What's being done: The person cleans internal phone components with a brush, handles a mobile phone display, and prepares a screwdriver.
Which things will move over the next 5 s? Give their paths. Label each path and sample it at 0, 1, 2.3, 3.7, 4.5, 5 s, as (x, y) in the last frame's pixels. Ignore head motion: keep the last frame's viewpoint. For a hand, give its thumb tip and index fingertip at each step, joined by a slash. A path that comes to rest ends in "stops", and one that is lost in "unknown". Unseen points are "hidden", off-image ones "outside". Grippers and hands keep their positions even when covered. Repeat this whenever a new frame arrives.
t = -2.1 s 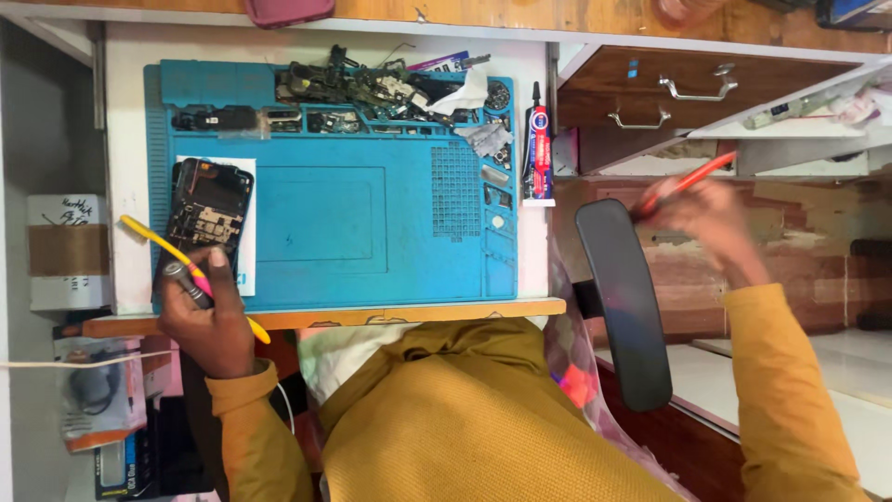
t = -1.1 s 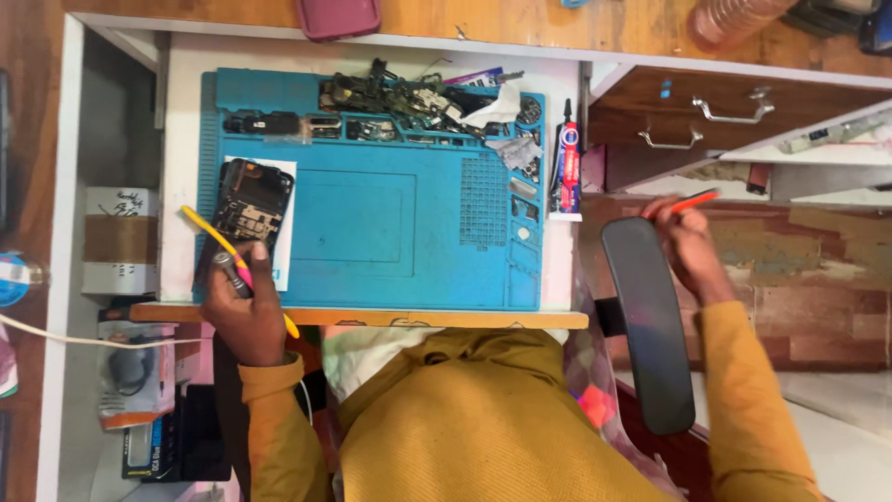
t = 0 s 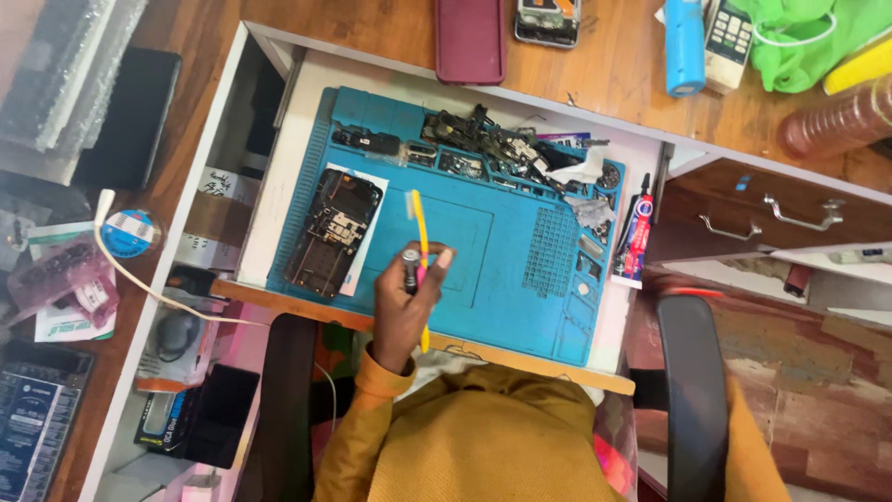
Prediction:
red-handled paintbrush: (689, 293) (725, 261) (530, 201) (548, 271) (604, 262) (488, 249)
yellow and pink toothbrush: (422, 268) (419, 259) (362, 268) (376, 261) (388, 253) (387, 245)
silver precision screwdriver: (410, 271) (409, 257) (346, 273) (359, 260) (375, 256) (374, 250)
left hand: (446, 256)/(449, 257) (440, 247)/(443, 251) (370, 248)/(385, 256) (387, 243)/(401, 251) (402, 240)/(413, 246) (402, 236)/(411, 241)
right hand: (676, 294)/(672, 297) (752, 283)/(746, 285) (559, 193)/(556, 181) (572, 275)/(568, 284) (601, 269)/(612, 255) (489, 122)/(501, 118)

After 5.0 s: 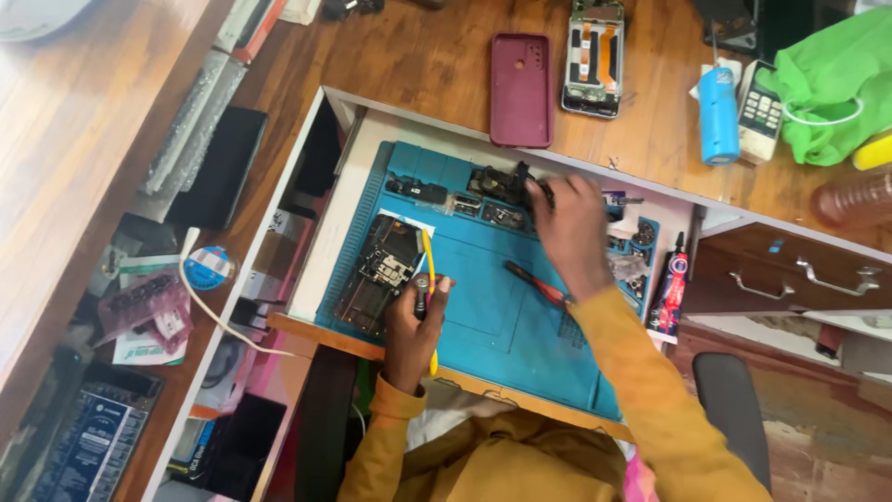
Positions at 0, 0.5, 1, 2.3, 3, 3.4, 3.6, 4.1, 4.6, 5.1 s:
yellow and pink toothbrush: (432, 290) (437, 289) (435, 287) (464, 256) (442, 259) stops
silver precision screwdriver: (421, 294) (426, 294) (426, 288) (504, 292) stops
maroon phone case: (521, 91) (521, 91) (521, 91) (523, 84) (505, 73) stops
phone display frame with orange flex cables: (594, 57) (594, 57) (594, 57) (594, 57) (606, 43) (624, 50) (668, 17) (622, 59) (614, 58) (619, 63)
left hand: (448, 283)/(455, 288) (451, 284)/(451, 288) (452, 279)/(456, 286) (487, 287)/(492, 273) (491, 293)/(506, 273) (495, 284)/(506, 270) (496, 285)/(507, 271) (495, 281)/(503, 267) stops
right hand: (532, 185)/(542, 181) (531, 181)/(530, 164) (539, 195)/(543, 178) (517, 147)/(520, 121) (559, 87)/(646, 34) (597, 86)/(666, 44) (657, 75)/(707, 47) (584, 94)/(646, 53) (563, 104)/(636, 69) (574, 102)/(635, 72)

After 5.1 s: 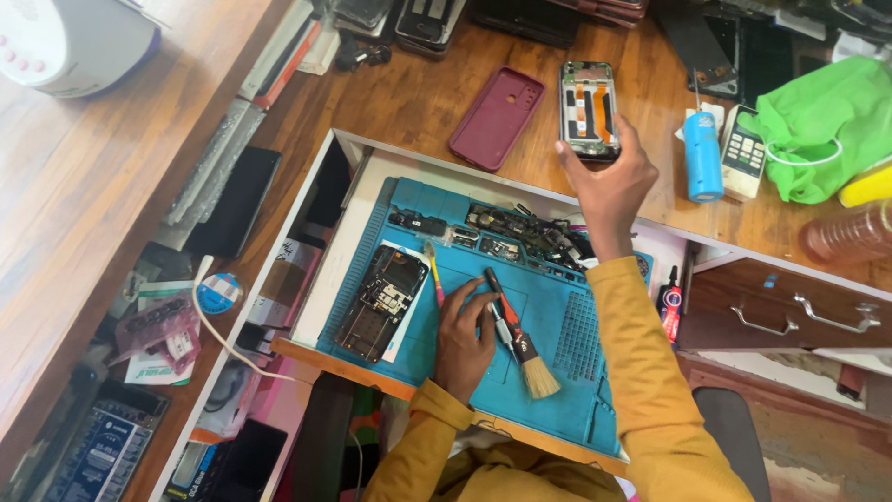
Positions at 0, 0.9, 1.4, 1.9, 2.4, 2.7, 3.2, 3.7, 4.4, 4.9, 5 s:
phone display frame with orange flex cables: (588, 109) (593, 76) (601, 66) stops
right hand: (554, 143)/(609, 116) (553, 114)/(606, 96) (555, 107)/(627, 78) (564, 108)/(631, 78) (572, 108)/(643, 60) (575, 120)/(634, 62) (558, 144)/(598, 116) (552, 141)/(571, 130) (553, 140)/(571, 129) stops

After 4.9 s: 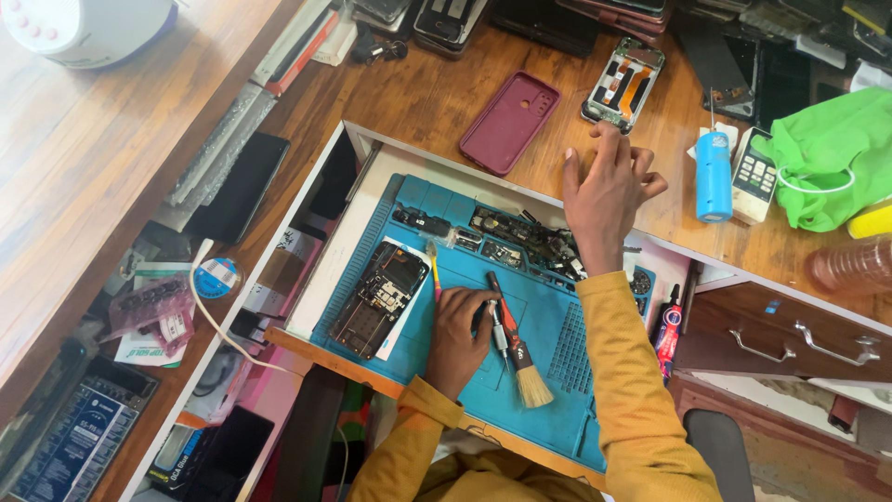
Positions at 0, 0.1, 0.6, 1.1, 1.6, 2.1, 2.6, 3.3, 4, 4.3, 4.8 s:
left hand: (488, 309)/(495, 294) (489, 308)/(494, 294) (488, 309)/(494, 294) (488, 309)/(493, 295) (488, 309)/(493, 295) (488, 309)/(493, 296) (488, 307)/(493, 296) (488, 307)/(493, 296) (490, 300)/(493, 283) (463, 178)/(467, 156) (403, 27)/outside

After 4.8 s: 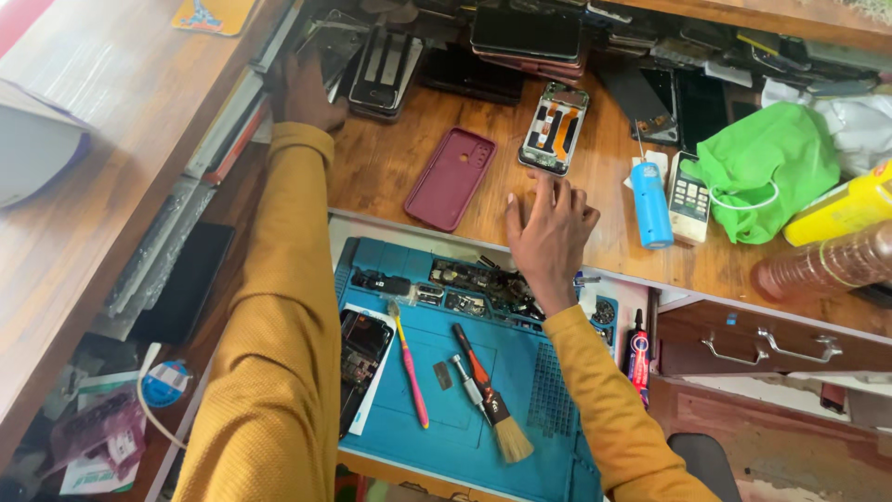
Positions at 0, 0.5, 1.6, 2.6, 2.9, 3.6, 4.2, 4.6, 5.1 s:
red-handled paintbrush: (489, 396) (489, 396) (489, 396) (499, 443) (539, 435) (617, 380) (566, 462) stops
silver precision screwdriver: (470, 388) (470, 388) (470, 388) (470, 388) (470, 388) (470, 388) (488, 380) (452, 337) (464, 350)
black phone housing with circuit board: (357, 367) (357, 367) (353, 384) (383, 389) (433, 378) (395, 428) (319, 478) (321, 472) (339, 485)
left hand: (343, 97)/(313, 46) (339, 87)/(308, 50) (377, 380)/(336, 341) (413, 398)/(354, 346) (462, 385)/(402, 334) (427, 428)/(365, 380) (369, 462)/(293, 418) (376, 453)/(298, 412) (392, 469)/(332, 414)
right hand: (512, 199)/(534, 175) (510, 200)/(531, 176) (498, 254)/(505, 236) (492, 435)/(502, 387) (535, 414)/(549, 373) (611, 354)/(632, 331) (488, 394)/(483, 353) (460, 350)/(443, 339) (410, 390)/(415, 393)

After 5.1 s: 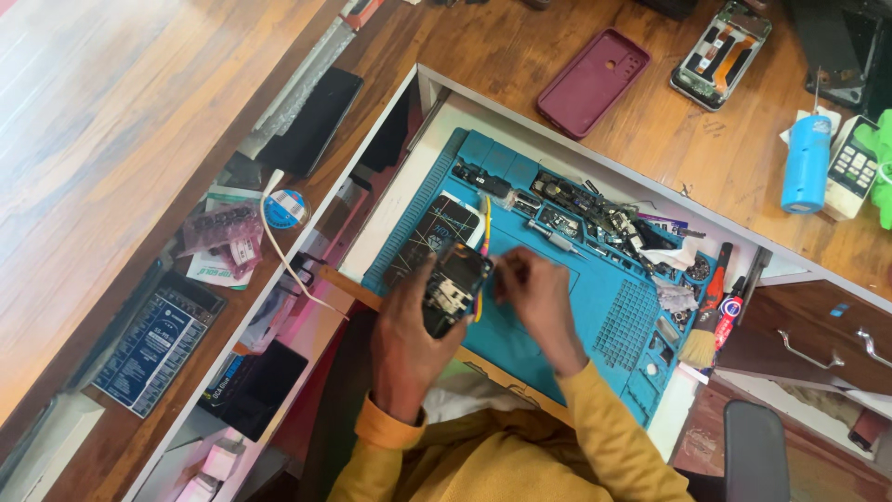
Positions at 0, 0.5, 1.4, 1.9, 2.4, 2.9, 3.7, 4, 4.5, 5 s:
black phone housing with circuit board: (452, 291) (511, 303) (581, 302) (597, 288) stops
black phone display wrapped in rubber bands: (433, 240) (428, 257) (561, 250) (664, 349) (641, 338) (660, 313) (660, 336) (630, 318) (594, 323) (581, 315)
yellow rubber band: hidden hidden (568, 208) (640, 300) (602, 292) (621, 311) (703, 318) (721, 310) (597, 320) hidden
left hand: (465, 321)/(428, 253) (521, 333)/(497, 263) (575, 330)/(552, 273) (541, 284)/(589, 296) (556, 280)/(635, 306) (620, 331)/(622, 266) (634, 398)/(664, 332) (606, 376)/(620, 296) (532, 289)/(580, 318) (570, 305)/(579, 279)
right hand: (495, 262)/(497, 268) (461, 247)/(422, 224) (558, 238)/(542, 214) (631, 334)/(608, 289) (625, 304)/(645, 276) (631, 324)/(638, 320) (740, 324)/(723, 359) (706, 325)/(694, 314) (574, 333)/(583, 316) (564, 335)/(576, 322)

